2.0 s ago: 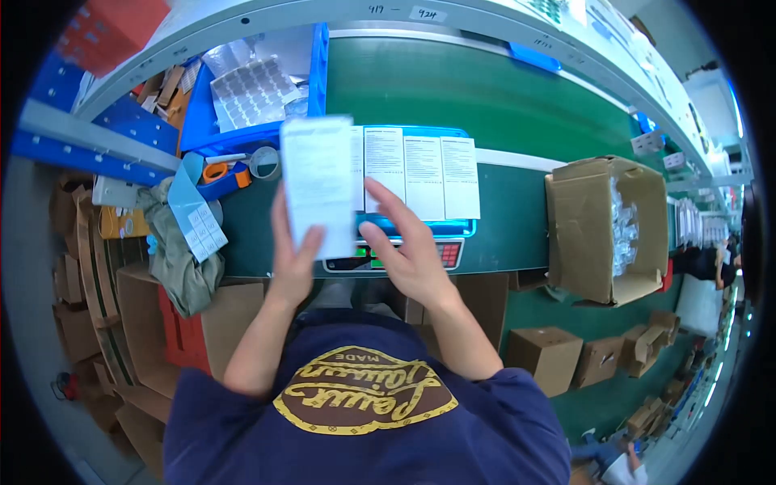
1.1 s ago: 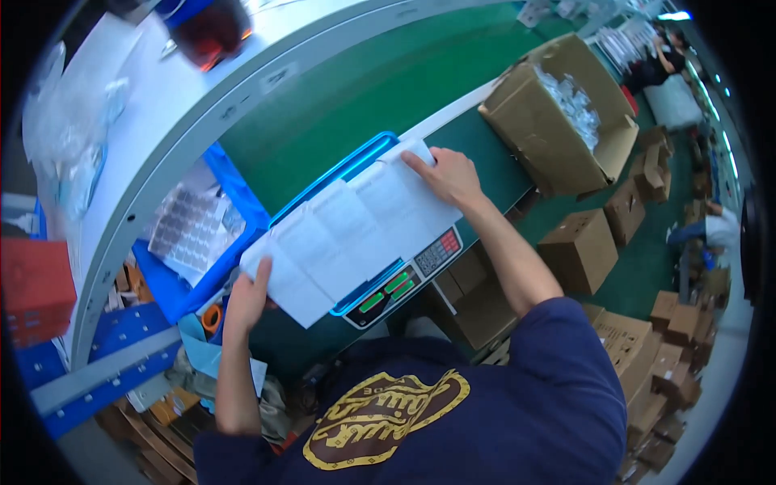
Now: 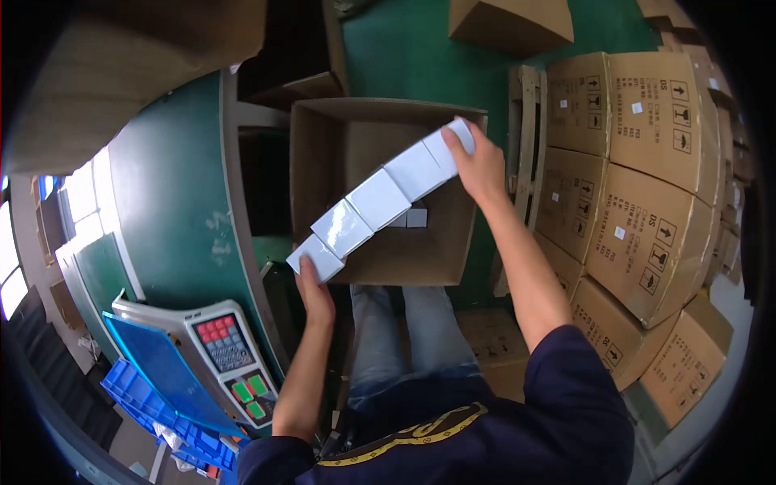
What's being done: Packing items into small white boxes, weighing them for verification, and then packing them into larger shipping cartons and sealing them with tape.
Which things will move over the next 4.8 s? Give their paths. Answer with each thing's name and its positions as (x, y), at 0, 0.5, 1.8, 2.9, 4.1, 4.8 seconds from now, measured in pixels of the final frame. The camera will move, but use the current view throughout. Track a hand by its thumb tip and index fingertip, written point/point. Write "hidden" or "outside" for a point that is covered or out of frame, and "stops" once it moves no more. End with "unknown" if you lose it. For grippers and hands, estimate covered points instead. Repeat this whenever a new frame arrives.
row of small white product boxes: (378, 200) (380, 177) (371, 201) (381, 204) stops
left hand: (299, 260)/(307, 247) (308, 171)/(316, 171) (351, 212)/(345, 198) (507, 104)/(493, 119) unknown
right hand: (443, 134)/(456, 123) (433, 171)/(448, 166) (379, 210)/(378, 196) (517, 132)/(503, 123) outside unknown

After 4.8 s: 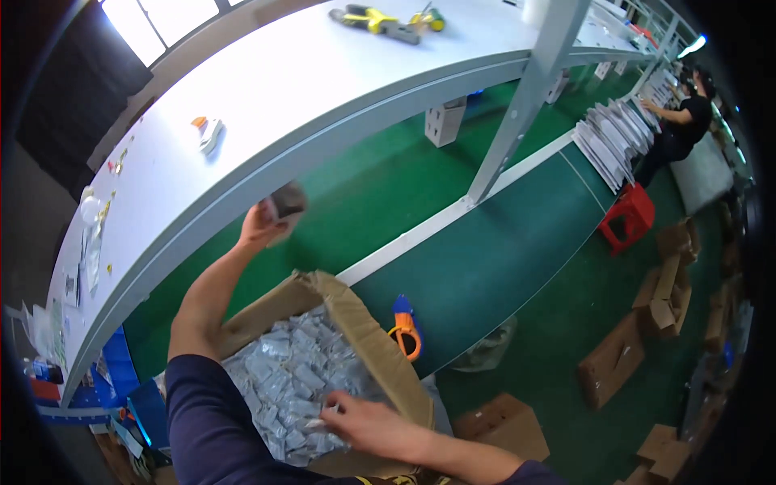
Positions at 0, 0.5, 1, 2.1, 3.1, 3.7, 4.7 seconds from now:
small white product box: (285, 209) (201, 335) (184, 456) outside (161, 389) (155, 396) (155, 396)
small white product box: (445, 121) (445, 121) (445, 121) (445, 121) (445, 121) (445, 121) (365, 229)
white cable in a clear bag: (323, 420) (191, 386) (177, 461) hidden hidden hidden hidden
left hand: (291, 219)/(280, 197) (218, 349)/(164, 321) (220, 466)/(146, 447) outside (136, 380)/(138, 375) (295, 239)/(284, 204) (370, 317)/(330, 247)
right hand: (344, 429)/(330, 414) (201, 400)/(201, 391) (197, 477)/(178, 469) outside (363, 409)/(361, 399) (327, 438)/(316, 430) (463, 430)/(539, 409)

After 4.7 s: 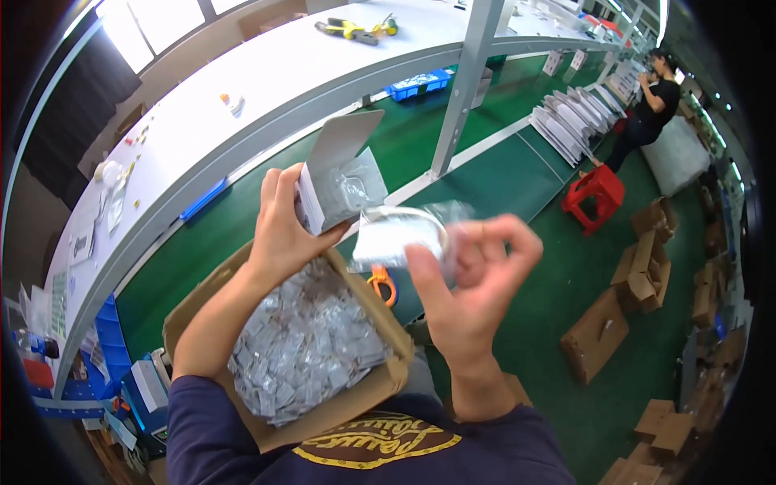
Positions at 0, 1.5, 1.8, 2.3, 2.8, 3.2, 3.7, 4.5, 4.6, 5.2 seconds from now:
small white product box: (336, 188) (291, 459) (283, 458) (247, 418) (124, 407) (135, 391) (163, 389) hidden hidden hidden
orange and blue tape dispenser: (382, 284) hidden hidden hidden hidden hidden (381, 280) (516, 377) (511, 403) (507, 459)
left hand: (341, 226)/(311, 168) (271, 448)/(260, 420) (258, 448)/(235, 409) (243, 458)/(223, 405) (126, 419)/(124, 413) (138, 399)/(143, 395) (136, 388)/(130, 377) (485, 388)/(491, 366) (479, 407)/(487, 391) (527, 422)/(518, 424)
right hand: (408, 256)/(459, 231) (266, 441)/(260, 429) (262, 443)/(250, 428) (212, 400)/(208, 383) (319, 337)/(310, 322) (453, 279)/(454, 258) (391, 292)/(400, 273) (495, 391)/(513, 377) (491, 411)/(508, 408) (491, 461)/(508, 462)

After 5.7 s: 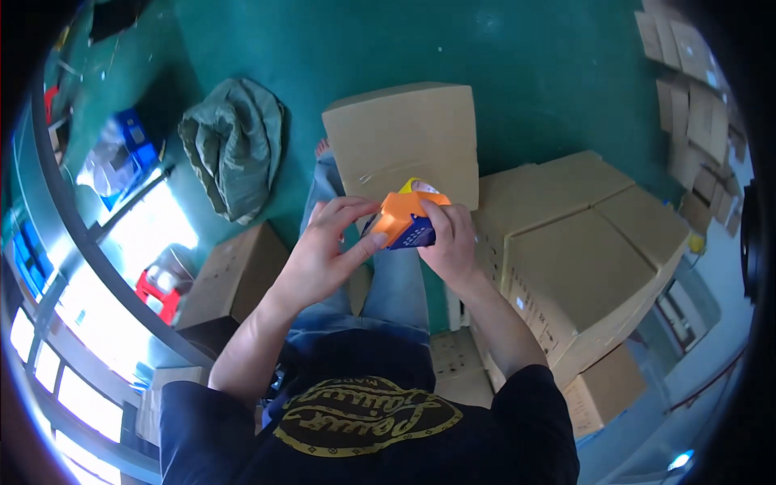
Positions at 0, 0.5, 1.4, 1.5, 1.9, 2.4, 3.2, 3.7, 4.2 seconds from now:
orange and blue tape dispenser: (410, 217) (378, 191) (374, 232) (369, 232) (334, 138) (332, 147) (328, 143) (327, 78) (301, 102)
left hand: (380, 235)/(375, 206) (350, 196)/(352, 198) (355, 248)/(361, 248) (353, 247)/(359, 247) (363, 241)/(367, 242) (378, 235)/(382, 234) (354, 227)/(357, 217) stops
right hand: (419, 230)/(423, 202) (403, 196)/(390, 163) (401, 211)/(359, 215) (388, 207)/(352, 215) (324, 110)/(308, 134) (317, 122)/(309, 148) (319, 121)/(308, 147) (327, 61)/(303, 81) (311, 82)/(281, 102)

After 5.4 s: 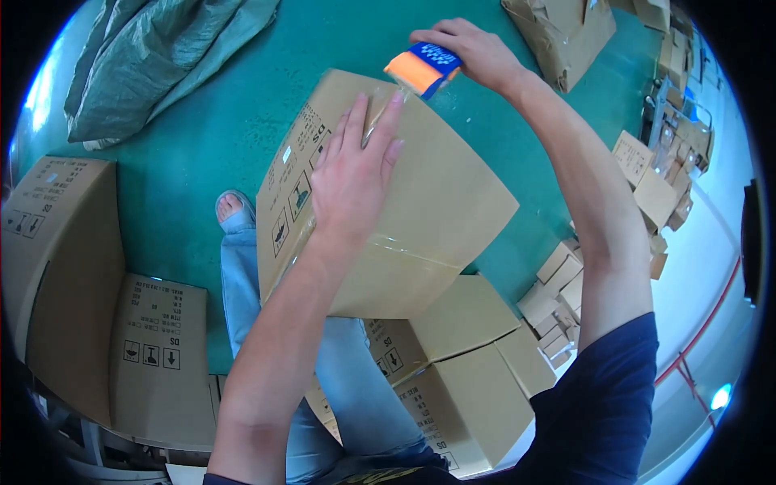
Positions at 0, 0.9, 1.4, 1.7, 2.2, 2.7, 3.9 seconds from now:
orange and blue tape dispenser: (423, 69) (496, 130) (501, 123) (506, 123) (490, 113) (502, 119) (431, 156)
closed brown shipping carton: (382, 200) (391, 213) (388, 213) (381, 204) (377, 209) (372, 211) (257, 143)
left hand: (398, 149)/(397, 104) (426, 97)/(425, 90) (390, 119)/(368, 86) (310, 251)/(282, 206) (278, 181)/(276, 165) (255, 290)/(258, 274) (121, 165)/(122, 148)
right hand: (450, 56)/(418, 37) (497, 151)/(524, 130) (500, 143)/(526, 128) (501, 135)/(526, 122) (491, 133)/(520, 120) (491, 133)/(521, 126) (432, 195)/(450, 166)

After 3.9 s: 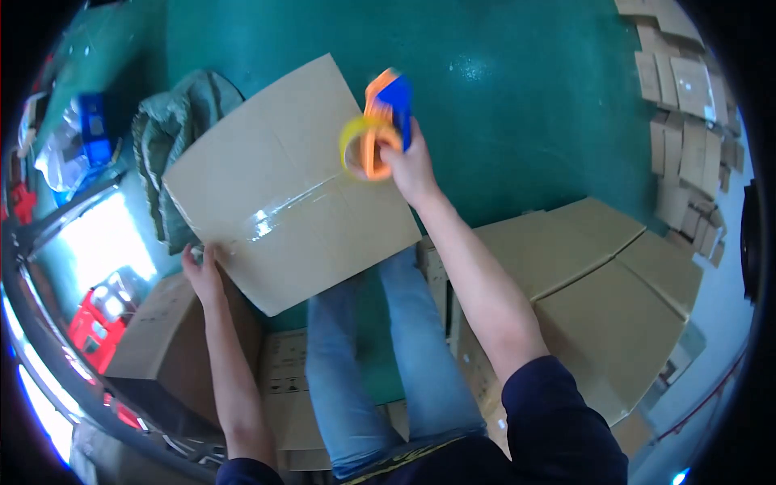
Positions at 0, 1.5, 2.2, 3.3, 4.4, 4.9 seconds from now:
orange and blue tape dispenser: (380, 125) (467, 236) (434, 242) (433, 267) (356, 252) (370, 233)
closed brown shipping carton: (293, 188) (332, 175) (332, 175) (332, 175) (361, 172) (365, 168)
left hand: (215, 232)/(216, 227) (332, 35)/(314, 41) (318, 51)/(306, 49) (414, 243)/(412, 226) (356, 50)/(347, 59) (362, 61)/(350, 64)
right hand: (398, 148)/(405, 120) (471, 256)/(488, 230) (431, 262)/(454, 242) (428, 288)/(442, 270) (357, 270)/(371, 236) (365, 247)/(385, 223)

